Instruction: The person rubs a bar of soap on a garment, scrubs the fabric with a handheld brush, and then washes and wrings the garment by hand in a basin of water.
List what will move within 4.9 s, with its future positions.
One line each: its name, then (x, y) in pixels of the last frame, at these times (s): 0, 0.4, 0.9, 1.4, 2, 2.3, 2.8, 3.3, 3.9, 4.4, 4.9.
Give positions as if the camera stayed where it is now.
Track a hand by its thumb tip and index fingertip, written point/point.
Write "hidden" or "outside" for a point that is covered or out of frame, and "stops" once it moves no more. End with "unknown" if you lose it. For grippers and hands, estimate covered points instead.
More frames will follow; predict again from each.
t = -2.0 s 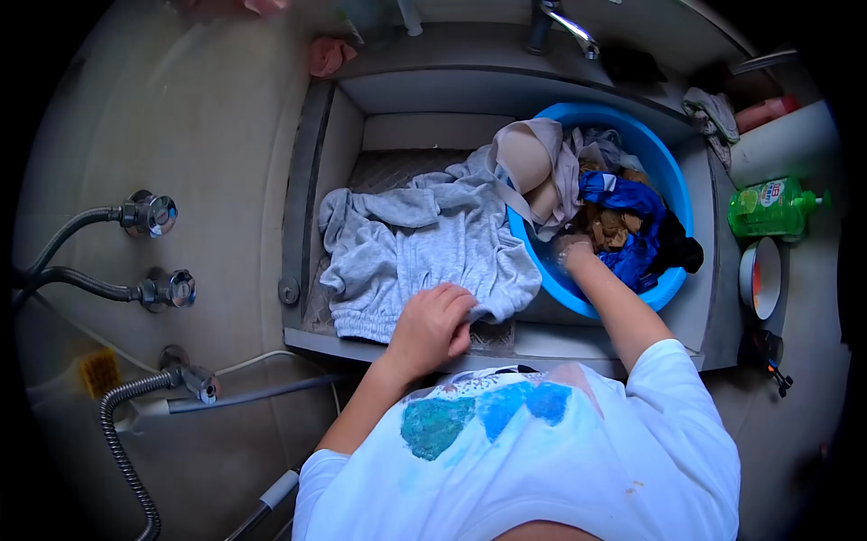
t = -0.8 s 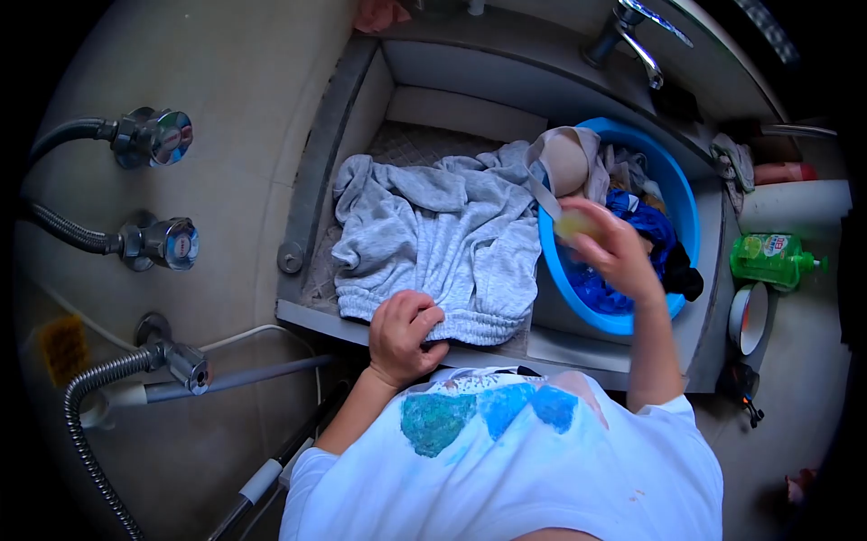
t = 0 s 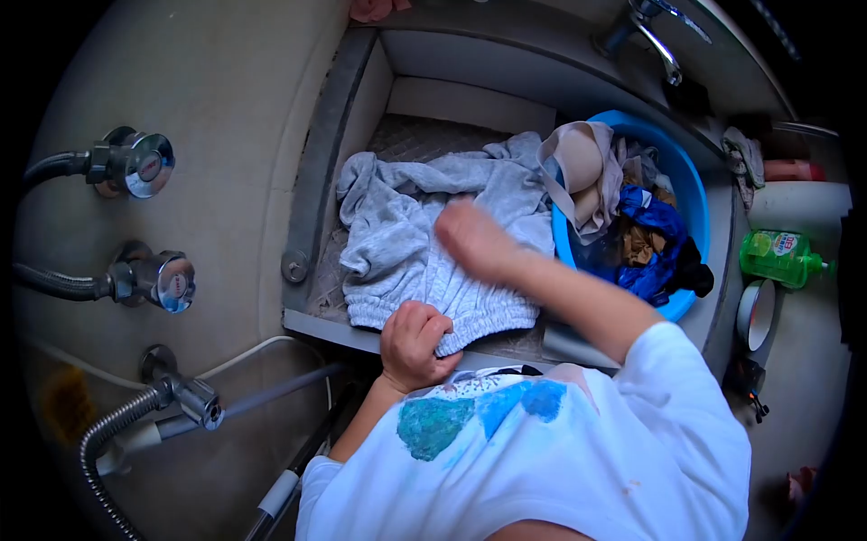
light grey shorts: (433, 243) (446, 244) (457, 242) (448, 252) (437, 242) (433, 239) (439, 240) (449, 246) (470, 241) (456, 229) (438, 243)
pale yellow soap bar: hidden hidden (506, 258) (531, 269) (479, 241) (460, 232) (469, 227) (480, 221) (535, 274) (485, 290) hidden
left hand: (451, 343)/(446, 332) (464, 340)/(447, 327) (418, 232)/(412, 218) (434, 324)/(453, 305) (434, 323)/(443, 306) (435, 322)/(444, 304) (437, 321)/(443, 305) (435, 322)/(443, 306) (455, 183)/(446, 177) (449, 258)/(442, 236) (443, 303)/(437, 301)
right hand: (450, 243)/(447, 233) (488, 229)/(491, 208) (513, 278)/(507, 258) (522, 287)/(519, 269) (462, 183)/(464, 168) (448, 200)/(449, 184) (451, 227)/(450, 202) (468, 245)/(479, 202) (530, 284)/(531, 260) (488, 304)/(474, 287) (455, 227)/(448, 221)

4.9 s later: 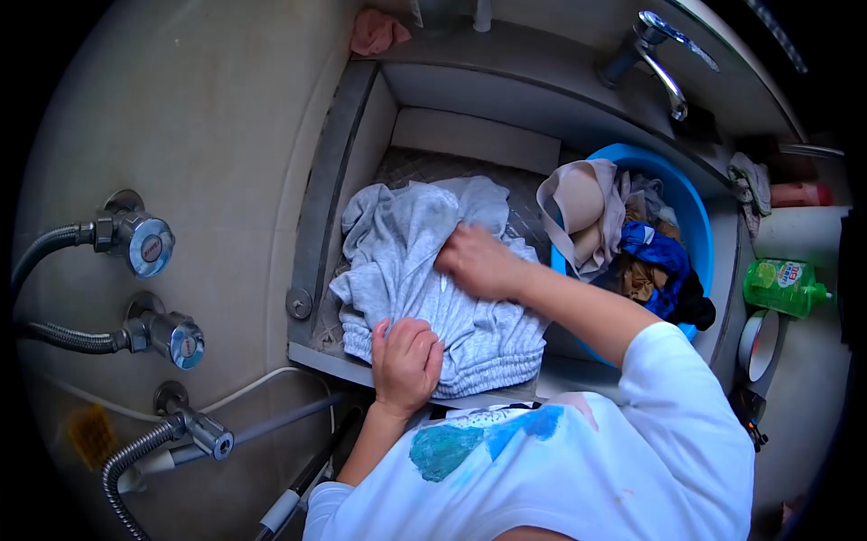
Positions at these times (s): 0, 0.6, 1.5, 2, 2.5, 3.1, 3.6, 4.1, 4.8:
light grey shorts: (436, 287) (448, 278) (427, 312) (415, 315) (422, 298) (443, 277) (435, 291) (456, 293) (422, 302)
left hand: (440, 345)/(434, 343) (447, 304)/(434, 299) (378, 349)/(365, 354) (373, 342)/(363, 350) (378, 339)/(367, 349) (383, 338)/(368, 348) (385, 325)/(364, 327) (422, 268)/(406, 260) (362, 327)/(358, 324)
right hand: (454, 268)/(447, 262) (494, 239)/(502, 226) (467, 299)/(472, 291) (410, 271)/(416, 258) (433, 246)/(437, 237) (414, 274)/(403, 270) (522, 241)/(523, 225) (535, 277)/(544, 258) (471, 239)/(473, 231)

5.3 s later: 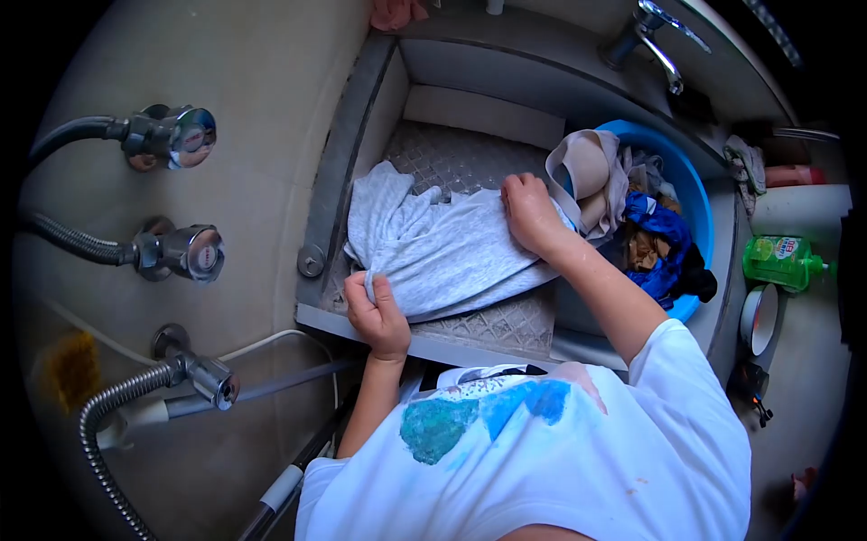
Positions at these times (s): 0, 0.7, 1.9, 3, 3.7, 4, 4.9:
light grey shorts: (447, 250) (516, 273) (442, 206) (467, 218) (532, 247) (590, 186) (465, 223)
pale yellow soap bar: hidden (595, 180) hidden (534, 256) (663, 278) (726, 291) hidden
left hand: (375, 276)/(376, 278) (504, 265)/(456, 193) (344, 265)/(370, 249) (536, 335)/(535, 315) (407, 121)/(402, 113) (383, 75)/(359, 79) (419, 302)/(410, 329)
right hand: (511, 203)/(506, 192) (567, 183)/(564, 166) (399, 277)/(398, 259) (521, 273)/(513, 254) (636, 247)/(635, 227) (739, 249)/(737, 197) (464, 221)/(465, 207)

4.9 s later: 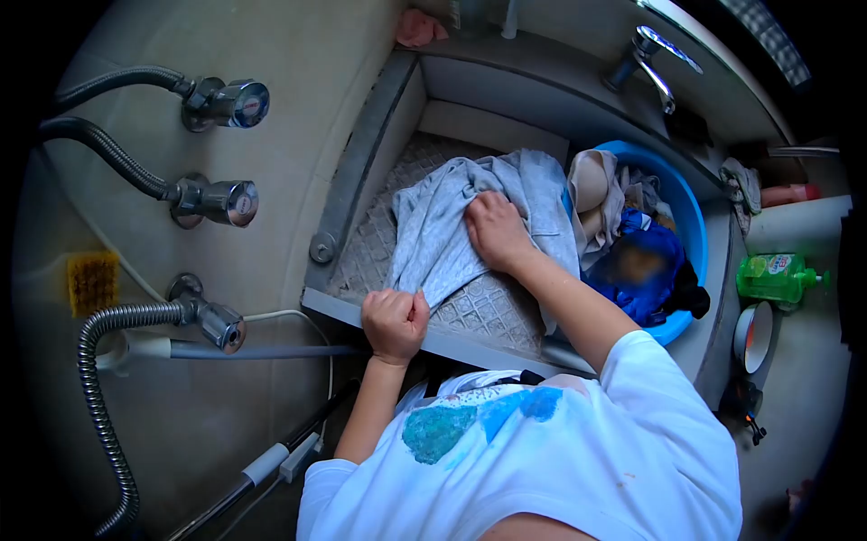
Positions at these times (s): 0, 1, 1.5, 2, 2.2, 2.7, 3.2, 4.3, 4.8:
light grey shorts: (467, 223) (467, 231) (522, 244) (614, 81) (496, 173) (481, 206) (473, 211) (472, 234) (483, 238)
pale yellow soap bar: hidden hidden (623, 176) hidden (558, 261) hidden hidden hidden (446, 209)
left hand: (420, 293)/(408, 318) (421, 294)/(407, 321) (474, 218)/(461, 141) outside (441, 207)/(441, 178) (459, 256)/(455, 222) (441, 229)/(439, 208) (464, 328)/(426, 324) (471, 335)/(427, 323)
right hand: (468, 225)/(469, 212) (499, 185)/(511, 167) (567, 225)/(546, 152) (773, 90)/(733, 10) (512, 300)/(532, 257) (470, 232)/(471, 221) (485, 198)/(497, 183) (477, 187)/(483, 178) (438, 222)/(439, 201)

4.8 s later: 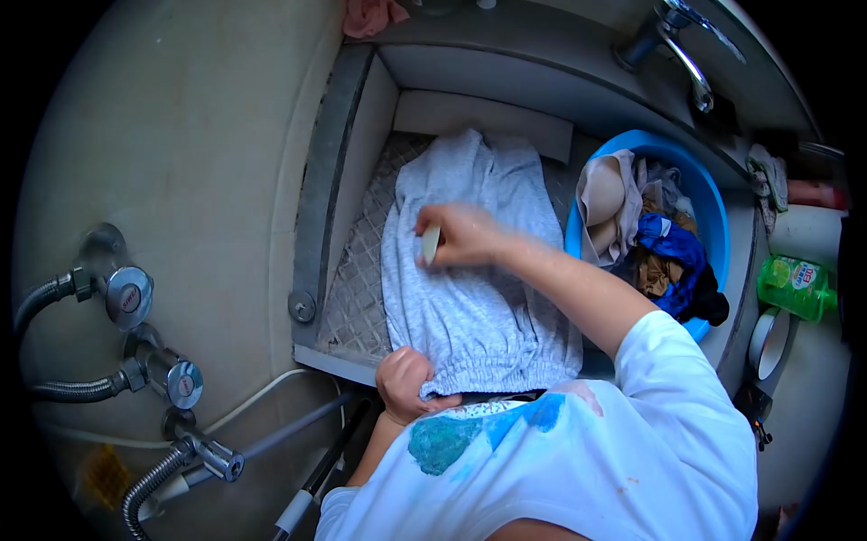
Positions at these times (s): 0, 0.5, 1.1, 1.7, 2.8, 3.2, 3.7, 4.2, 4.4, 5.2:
light grey shorts: (477, 277) (471, 272) (471, 274) (491, 287) (510, 302) (491, 312) (487, 291) (488, 282) (494, 298) (491, 283)
pale yellow soap bar: (431, 243) (506, 195) (502, 257) (530, 304) (689, 283) stops
left hand: (470, 394)/(423, 380) (471, 392)/(424, 380) (472, 391)/(425, 380) (446, 372)/(423, 373) (530, 373)/(506, 366) (451, 234)/(419, 195) (471, 231)/(457, 230) (469, 248)/(458, 222) (496, 341)/(478, 283) (484, 286)/(465, 234)
right hand: (423, 260)/(422, 232) (496, 255)/(508, 240) (503, 292)/(490, 267) (532, 310)/(535, 298) (510, 230)/(516, 191) (489, 277)/(499, 263) (489, 238)/(494, 229) (498, 238)/(491, 218) (510, 335)/(512, 293) (507, 284)/(504, 239)

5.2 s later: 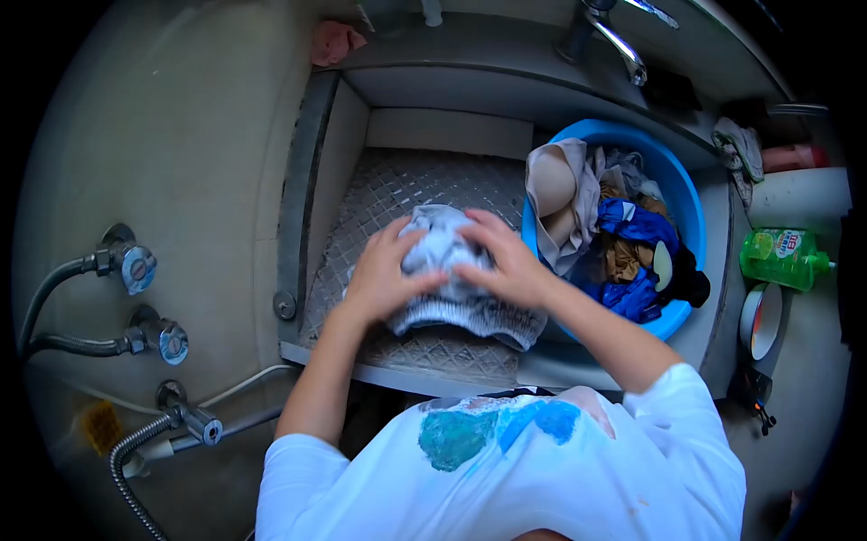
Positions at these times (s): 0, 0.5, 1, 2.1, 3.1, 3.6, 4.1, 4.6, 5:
light grey shorts: (447, 273) (442, 270) (438, 249) (462, 233) (436, 240) (425, 228) (425, 224) (430, 224) (433, 245)
dark scrubbing brush: (671, 91) (671, 91) (671, 91) (671, 91) (432, 302) (379, 285) (364, 310) (394, 302) (381, 216)
left hand: (440, 276)/(424, 232) (444, 252)/(412, 224) (399, 205)/(391, 210) (423, 342)/(426, 315) (441, 361)/(440, 339) stops
right hand: (458, 272)/(457, 232) (437, 227)/(449, 203) (451, 233)/(466, 193) (599, 246)/(585, 228) (458, 323)/(425, 268) (402, 276)/(364, 251) (395, 297)/(348, 277) (420, 298)/(379, 276) (409, 235)/(376, 202)

